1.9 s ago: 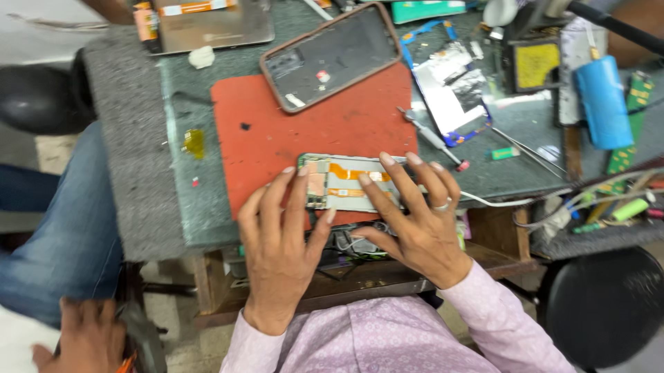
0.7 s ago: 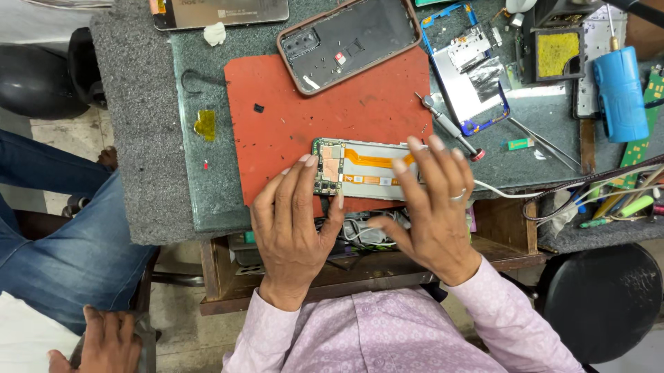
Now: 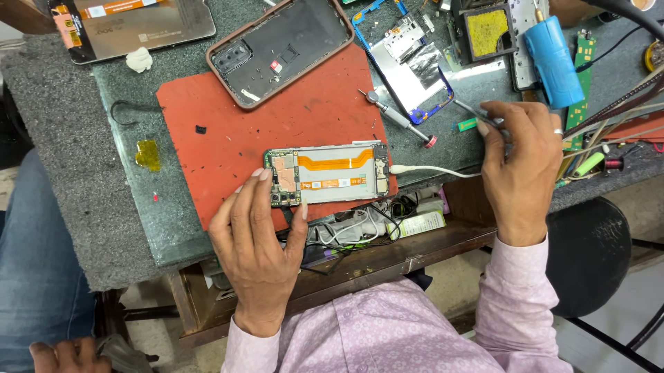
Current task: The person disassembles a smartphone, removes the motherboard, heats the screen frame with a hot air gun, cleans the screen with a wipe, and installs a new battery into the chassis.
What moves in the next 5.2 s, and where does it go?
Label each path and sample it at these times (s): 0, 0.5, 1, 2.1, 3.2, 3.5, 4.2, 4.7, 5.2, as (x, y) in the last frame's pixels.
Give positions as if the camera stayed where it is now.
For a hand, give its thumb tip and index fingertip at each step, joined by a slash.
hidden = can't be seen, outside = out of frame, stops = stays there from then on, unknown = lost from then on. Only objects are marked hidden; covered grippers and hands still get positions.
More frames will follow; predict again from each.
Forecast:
metal tweezers: (488, 120) (589, 126) (419, 235) (431, 205) (405, 215) (342, 180) (334, 172) stops
left hand: (302, 203)/(264, 177) (305, 205)/(269, 177) (380, 254)/(367, 235) (377, 205)/(375, 182) (318, 226)/(314, 221) (297, 198)/(258, 151) outside/(292, 360) outside/(289, 347) (1, 372)/(36, 322)
right hand: (488, 125)/(488, 109) (581, 118)/(581, 119) (402, 248)/(407, 228) (406, 194)/(413, 183) (374, 217)/(375, 207) (326, 177)/(318, 160) (309, 165)/(315, 156) stops

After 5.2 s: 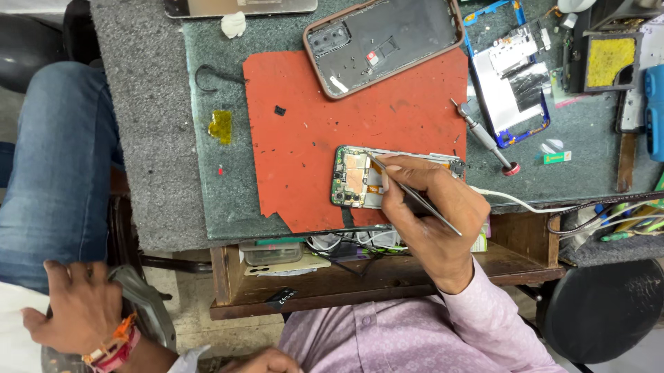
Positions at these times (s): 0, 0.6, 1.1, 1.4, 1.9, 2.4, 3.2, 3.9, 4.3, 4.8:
metal tweezers: (415, 196) (408, 199) (399, 200) (398, 200) (403, 200) (429, 235) (446, 240) (443, 209) (409, 192) (397, 189)
left hand: (45, 296)/(79, 255) (376, 217)/(342, 127) (366, 221)/(330, 125) (368, 220)/(328, 124) (372, 220)/(325, 122) (354, 231)/(345, 217) (314, 217)/(315, 219) (328, 161)/(325, 133) (331, 158)/(332, 125) (334, 161)/(336, 124)
right hand: (386, 178)/(396, 172) (383, 181)/(393, 174) (372, 185)/(383, 173) (373, 184)/(382, 174) (379, 184)/(389, 174) (397, 239)/(403, 226) (426, 247)/(425, 233) (419, 207)/(426, 187) (387, 184)/(394, 170) (381, 181)/(383, 167)

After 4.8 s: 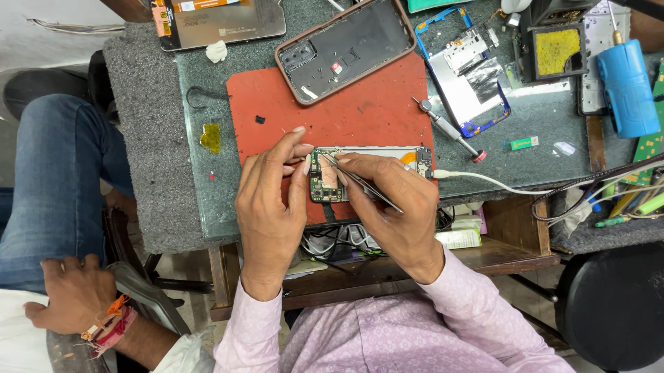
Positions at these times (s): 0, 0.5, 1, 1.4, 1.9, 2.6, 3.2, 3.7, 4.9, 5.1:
metal tweezers: (361, 181) (359, 181) (359, 181) (362, 181) (359, 183) (363, 185) (360, 156) (359, 153) (400, 131) (407, 113)
left hand: (305, 163)/(301, 129) (305, 162)/(299, 130) (303, 162)/(299, 133) (306, 162)/(300, 133) (305, 163)/(301, 134) (306, 164)/(301, 133) (300, 162)/(323, 109) (312, 164)/(339, 127) (290, 140)/(283, 117) (292, 138)/(281, 105)
right hand: (347, 176)/(345, 162) (345, 173)/(341, 161) (348, 175)/(342, 163) (344, 174)/(344, 162) (347, 178)/(341, 166) (351, 178)/(345, 164) (357, 177)/(347, 153) (357, 178)/(348, 155) (399, 166)/(395, 145) (418, 143)/(401, 125)

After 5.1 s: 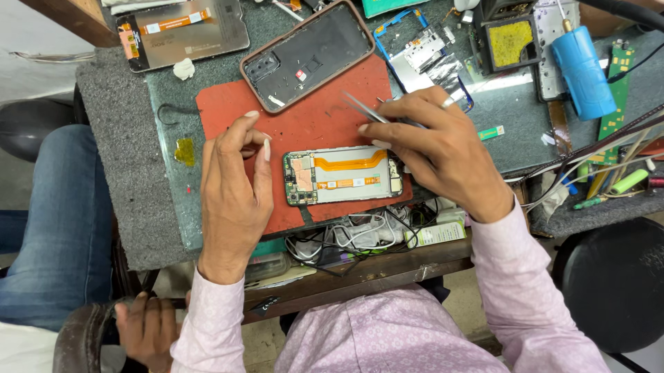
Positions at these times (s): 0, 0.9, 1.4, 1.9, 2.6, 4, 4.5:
metal shield plate with black flap: (433, 60) (418, 75) (367, 100) stops
blue phone frame: (420, 65) (420, 65) (420, 65) (420, 65) (429, 66) (332, 160) (331, 159)
left hand: (266, 146)/(251, 115) (262, 145)/(249, 111) (263, 147)/(245, 109) (263, 149)/(245, 112) (263, 152)/(249, 115) (257, 184)/(280, 162) (255, 186)/(274, 164)
right hand: (387, 143)/(369, 127) (411, 64)/(418, 55) (428, 90)/(471, 43) (413, 103)/(460, 52) (437, 90)/(466, 59) (365, 217)/(433, 134) (373, 213)/(435, 133)

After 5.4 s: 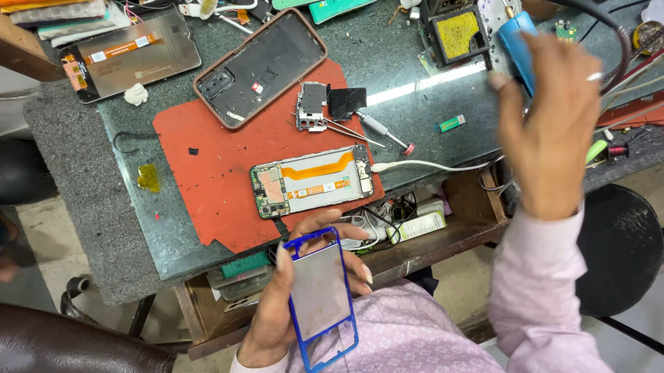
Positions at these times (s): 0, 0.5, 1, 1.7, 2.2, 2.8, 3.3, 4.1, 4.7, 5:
blue phone frame: (321, 298) (298, 288) (268, 259) (221, 229) (221, 227) (221, 229) (224, 231) (222, 235) stops
blue rotary tool with metal rod: (518, 47) (514, 66) (464, 209) (313, 218) (304, 220) (297, 223) (295, 225) (278, 228) (274, 233) (273, 233)
left hand: (276, 251)/(338, 212) (222, 255)/(306, 206) (180, 217)/(264, 170) (152, 167)/(236, 146) (147, 168)/(234, 143) (150, 167)/(237, 147) (164, 167)/(250, 158) (171, 168)/(235, 174) (166, 169)/(236, 176) (167, 169)/(239, 178)
right hand: (503, 85)/(520, 56) (516, 52)/(544, 17) (488, 178)/(467, 158) (326, 218)/(313, 168) (319, 218)/(307, 177) (314, 219)/(301, 178) (313, 221)/(300, 180) (301, 225)/(285, 183) (298, 227)/(280, 186) (297, 227)/(278, 186)

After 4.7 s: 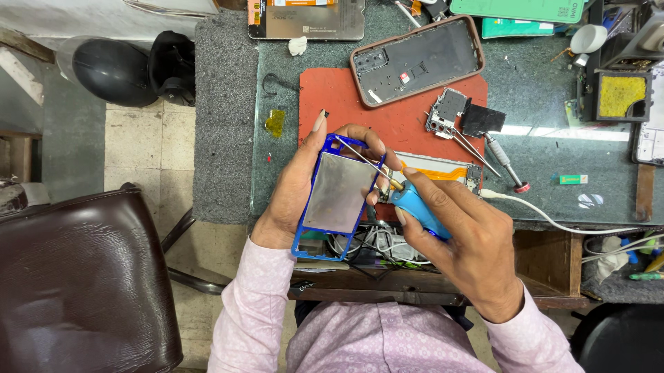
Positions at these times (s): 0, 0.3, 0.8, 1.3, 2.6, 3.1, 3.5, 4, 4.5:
blue rotary tool with metal rod: (419, 209) (420, 209) (413, 219) (406, 224) (401, 219) (399, 226) (395, 234) (386, 244) (386, 229)
left hand: (316, 115)/(377, 145) (316, 116)/(378, 148) (308, 116)/(373, 135) (306, 116)/(371, 137) (304, 116)/(366, 136) (302, 113)/(365, 131) (298, 112)/(359, 130) (275, 112)/(341, 121) (283, 112)/(346, 124)
right hand: (405, 214)/(411, 170) (404, 214)/(411, 170) (395, 225)/(401, 180) (389, 230)/(394, 188) (386, 221)/(388, 177) (387, 234)/(387, 187) (381, 242)/(381, 192) (371, 250)/(374, 199) (371, 232)/(375, 185)

